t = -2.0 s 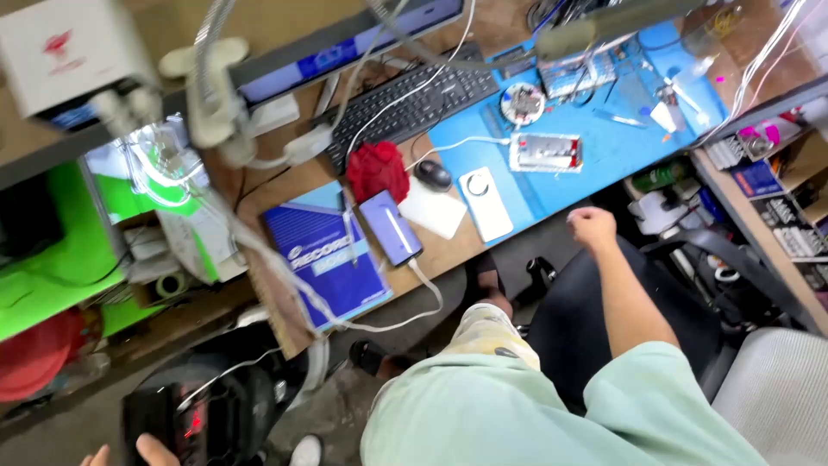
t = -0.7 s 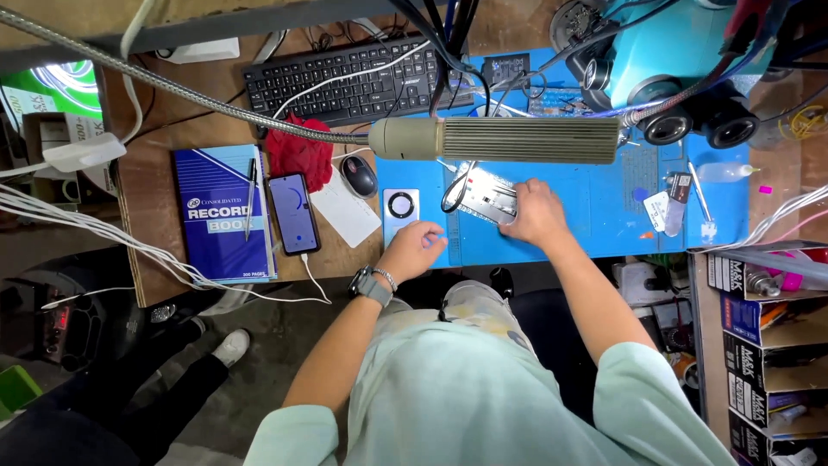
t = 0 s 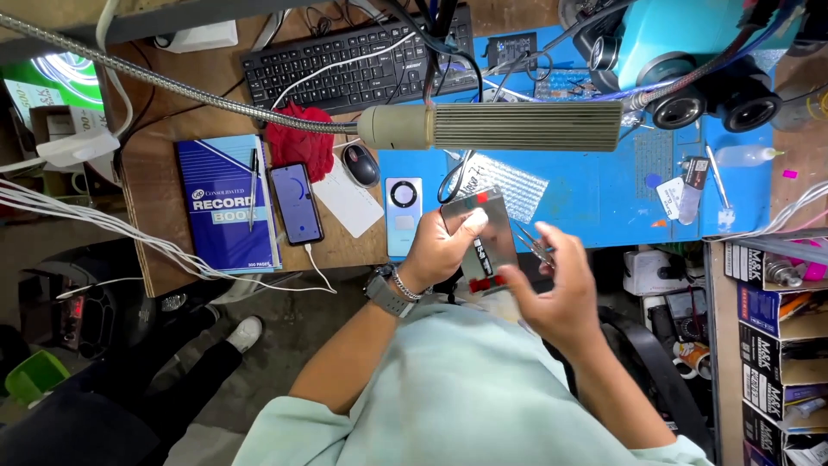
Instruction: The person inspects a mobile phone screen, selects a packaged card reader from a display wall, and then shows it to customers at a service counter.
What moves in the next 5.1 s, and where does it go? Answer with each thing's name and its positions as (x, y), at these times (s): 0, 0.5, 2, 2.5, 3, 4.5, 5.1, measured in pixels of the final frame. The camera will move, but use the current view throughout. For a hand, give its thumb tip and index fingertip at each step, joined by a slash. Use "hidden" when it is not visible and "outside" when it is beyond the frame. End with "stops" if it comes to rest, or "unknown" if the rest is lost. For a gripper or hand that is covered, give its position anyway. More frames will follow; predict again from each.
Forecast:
phone screen panel with red tabs: (483, 242) (477, 270) (508, 211) (505, 207) (499, 203) (503, 203) (506, 203)
thin metal hand tool: (532, 245) (556, 245) hidden hidden hidden hidden hidden
left hand: (481, 217)/(487, 220) (486, 246)/(491, 241) (500, 222)/(498, 223) (499, 216)/(495, 217) (490, 219)/(492, 204) (491, 222)/(496, 197) (498, 219)/(497, 201)
right hand: (503, 267)/(539, 227) (561, 235)/(552, 228) (540, 216)/(535, 193) (529, 213)/(523, 207) (528, 211)/(523, 207) (528, 218)/(519, 211) (524, 218)/(515, 217)

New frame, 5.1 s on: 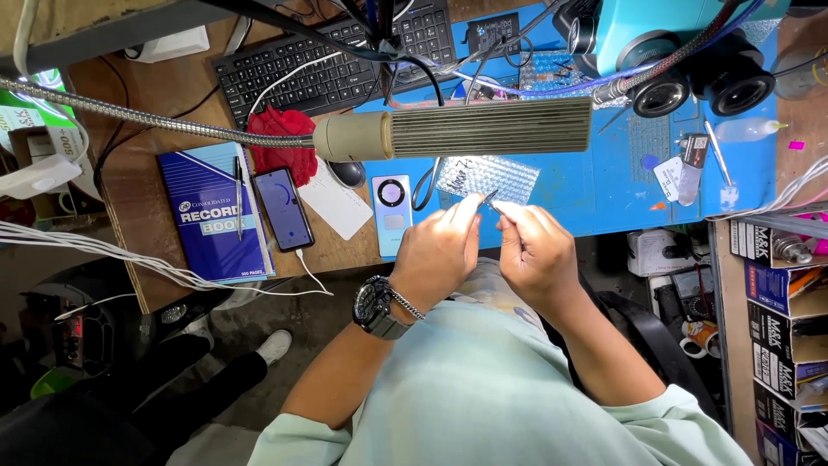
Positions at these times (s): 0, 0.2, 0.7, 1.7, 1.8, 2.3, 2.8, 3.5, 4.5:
left hand: (479, 218)/(479, 199) (478, 216)/(477, 199) (481, 216)/(475, 204) (482, 218)/(478, 215) (482, 218)/(478, 215) (476, 221)/(475, 218) stops
right hand: (507, 215)/(497, 215) (498, 219)/(497, 215) (500, 215)/(497, 207) (490, 219)/(495, 207) (492, 219)/(495, 210) (489, 221)/(495, 206) (497, 218)/(488, 207) (495, 220)/(487, 211) (493, 224)/(487, 214)

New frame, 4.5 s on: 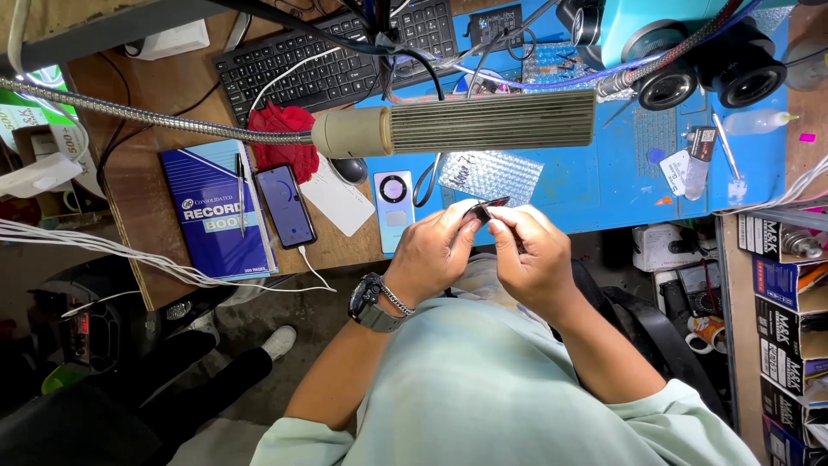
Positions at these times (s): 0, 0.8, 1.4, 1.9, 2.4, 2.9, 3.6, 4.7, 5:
phone screen panel with red tabs: (486, 211) (473, 221) (472, 235) (472, 237) (473, 236) (471, 235) stops
thin metal hand tool: (511, 230) (525, 220) (518, 235) (529, 232) (532, 233) (528, 232) (519, 227) stops
left hand: (477, 222)/(476, 217) (463, 226)/(469, 220) (470, 234)/(480, 228) (459, 232)/(466, 223) (466, 235)/(473, 231) (455, 237)/(463, 231) (457, 231)/(464, 225) stops
right hand: (495, 220)/(489, 210) (510, 210)/(515, 203) (504, 227)/(500, 217) (516, 222)/(512, 214) (516, 216)/(511, 218) (514, 217)/(507, 220) (509, 216)/(501, 208) (502, 225)/(495, 218) (506, 224)/(500, 212)

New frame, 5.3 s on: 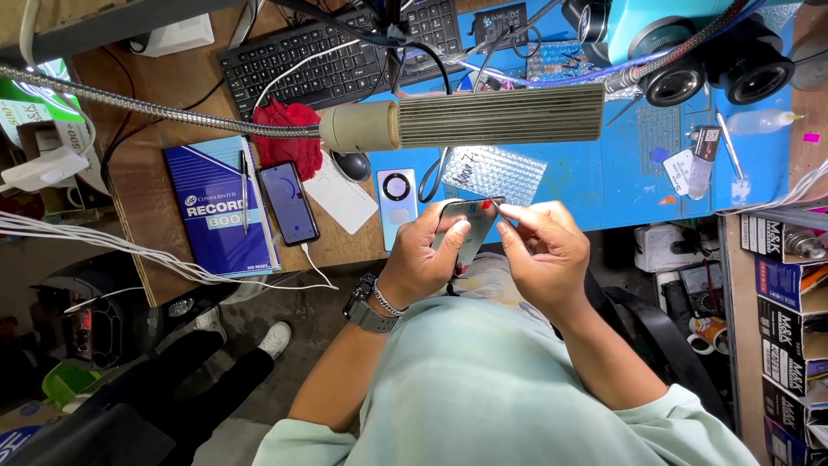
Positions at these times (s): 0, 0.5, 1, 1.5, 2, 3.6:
phone screen panel with red tabs: (470, 229) (465, 235) (461, 238) (465, 240) (459, 239) (419, 203)
thin metal hand tool: (516, 227) (534, 234) (527, 233) (543, 229) (534, 205) hidden
left hand: (459, 228)/(466, 217) (453, 231)/(459, 217) (450, 236)/(456, 228) (454, 237)/(462, 232) (453, 202)/(455, 203) (408, 186)/(401, 194)
right hand: (503, 222)/(506, 205) (519, 219)/(513, 208) (512, 223)/(501, 224) (523, 214)/(517, 209) (536, 194)/(523, 194) unknown

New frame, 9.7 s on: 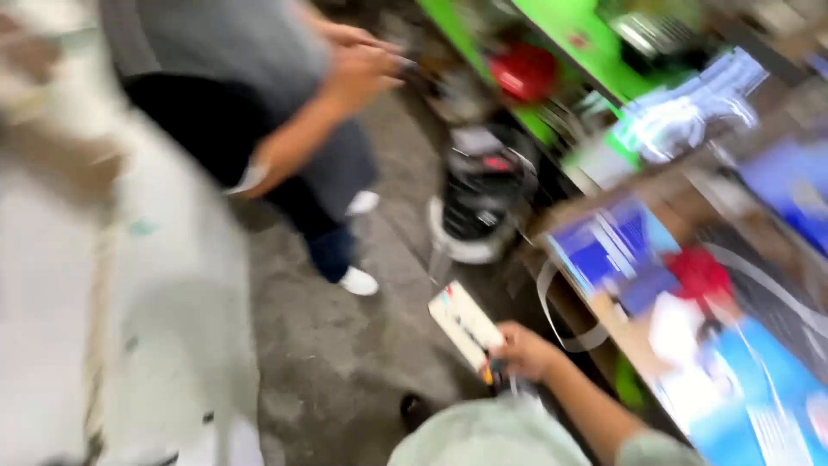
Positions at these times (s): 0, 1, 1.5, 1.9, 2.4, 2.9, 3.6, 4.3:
phone screen panel with red tabs: (467, 328) outside hidden hidden hidden hidden hidden hidden
packaged blue card reader: hidden hidden (244, 390) outside outside outside outside outside
right hand: (484, 356)/(480, 348) outside unknown

